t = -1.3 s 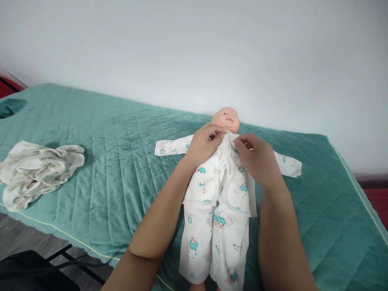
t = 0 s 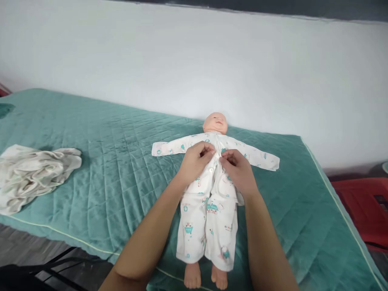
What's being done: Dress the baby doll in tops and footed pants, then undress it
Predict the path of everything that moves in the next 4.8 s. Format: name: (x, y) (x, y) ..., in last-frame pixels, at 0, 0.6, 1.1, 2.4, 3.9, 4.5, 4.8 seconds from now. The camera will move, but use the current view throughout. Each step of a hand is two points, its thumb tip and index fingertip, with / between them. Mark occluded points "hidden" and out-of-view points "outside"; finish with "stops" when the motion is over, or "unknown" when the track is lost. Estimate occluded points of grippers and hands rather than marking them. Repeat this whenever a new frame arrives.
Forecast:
left hand: (215, 152)/(215, 154) (214, 151)/(214, 153) (214, 154)/(214, 153) (215, 155)/(214, 151) (210, 157)/(213, 155) (212, 172)/(208, 174) (216, 170)/(211, 172)
right hand: (221, 158)/(222, 157) (221, 155)/(221, 156) (216, 157)/(216, 155) (214, 161)/(216, 154) (212, 169)/(218, 160) (216, 172)/(224, 182) (214, 168)/(217, 178)

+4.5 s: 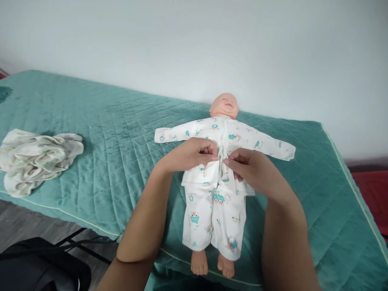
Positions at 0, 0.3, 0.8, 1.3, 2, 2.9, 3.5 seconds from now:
right hand: (225, 160)/(234, 172) (224, 156)/(227, 167) (227, 150)/(226, 161) (224, 154)/(226, 158) (222, 160)/(225, 159) (225, 152)/(225, 159) (228, 150)/(229, 158)

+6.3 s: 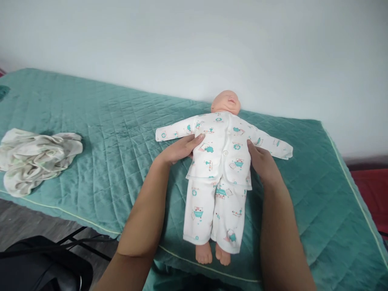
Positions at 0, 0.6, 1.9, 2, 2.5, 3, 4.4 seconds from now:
baby doll: (220, 166) (224, 154) stops
white baby top with teal print: (222, 147) (226, 136) (226, 140) stops
white baby pants with teal print: (215, 212) (219, 192) (218, 193) (218, 193) (220, 202) (222, 192) (219, 190)
left hand: (205, 135)/(206, 146) (207, 136)/(209, 137) (196, 219)/(198, 219) (193, 219)/(195, 219) (195, 230)/(198, 223) (216, 218)/(221, 212) unknown
right hand: (246, 140)/(241, 154) (252, 138)/(246, 146) (217, 218)/(212, 215) (215, 221)/(210, 220) (237, 239)/(234, 226) (237, 224)/(236, 218) unknown

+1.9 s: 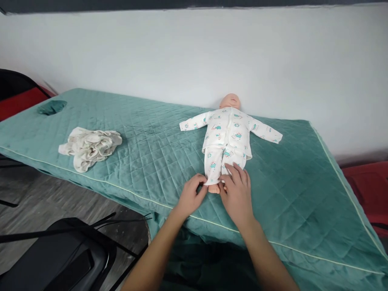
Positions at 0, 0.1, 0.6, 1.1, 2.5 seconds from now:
left hand: (207, 184)/(209, 185) (205, 184)/(207, 185) (207, 189)/(209, 183) (222, 185)/(226, 181) unknown
right hand: (223, 183)/(219, 182) (222, 184)/(217, 183) (237, 192)/(234, 183) (238, 189)/(237, 185) unknown

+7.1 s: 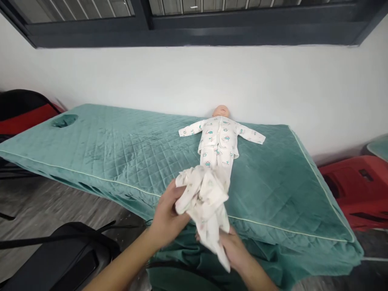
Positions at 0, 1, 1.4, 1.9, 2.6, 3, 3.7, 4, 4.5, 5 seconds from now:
crumpled off-white baby clothes: (204, 202) (295, 183) (290, 179) (284, 182) (294, 184) stops
left hand: (193, 205)/(193, 192) (282, 192)/(293, 186) (282, 194)/(293, 186) (272, 190)/(281, 188) (216, 117)/(220, 116) stops
right hand: (206, 239)/(191, 225) (296, 196)/(303, 193) (290, 175)/(296, 163) (288, 172)/(291, 161) (222, 118)/(223, 113) (221, 122)/(220, 119) (220, 122)/(219, 120) (220, 122)/(219, 119) (220, 122)/(218, 119) (219, 123)/(217, 116)

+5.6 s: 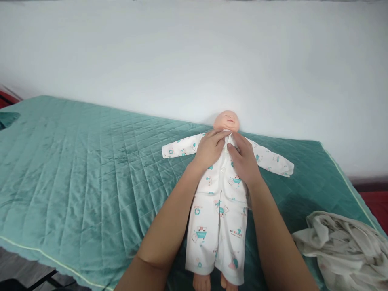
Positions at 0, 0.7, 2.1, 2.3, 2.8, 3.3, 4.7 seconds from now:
left hand: (221, 139)/(233, 134) (224, 149)/(230, 149) (228, 155)/(229, 156) (231, 156)/(228, 163) (224, 171)/(224, 173) (224, 174)/(222, 174) (221, 171)/(222, 170)
right hand: (229, 145)/(229, 133) (231, 166)/(231, 152) (229, 168)/(231, 154) (229, 168)/(232, 154) (228, 171)/(232, 155) stops

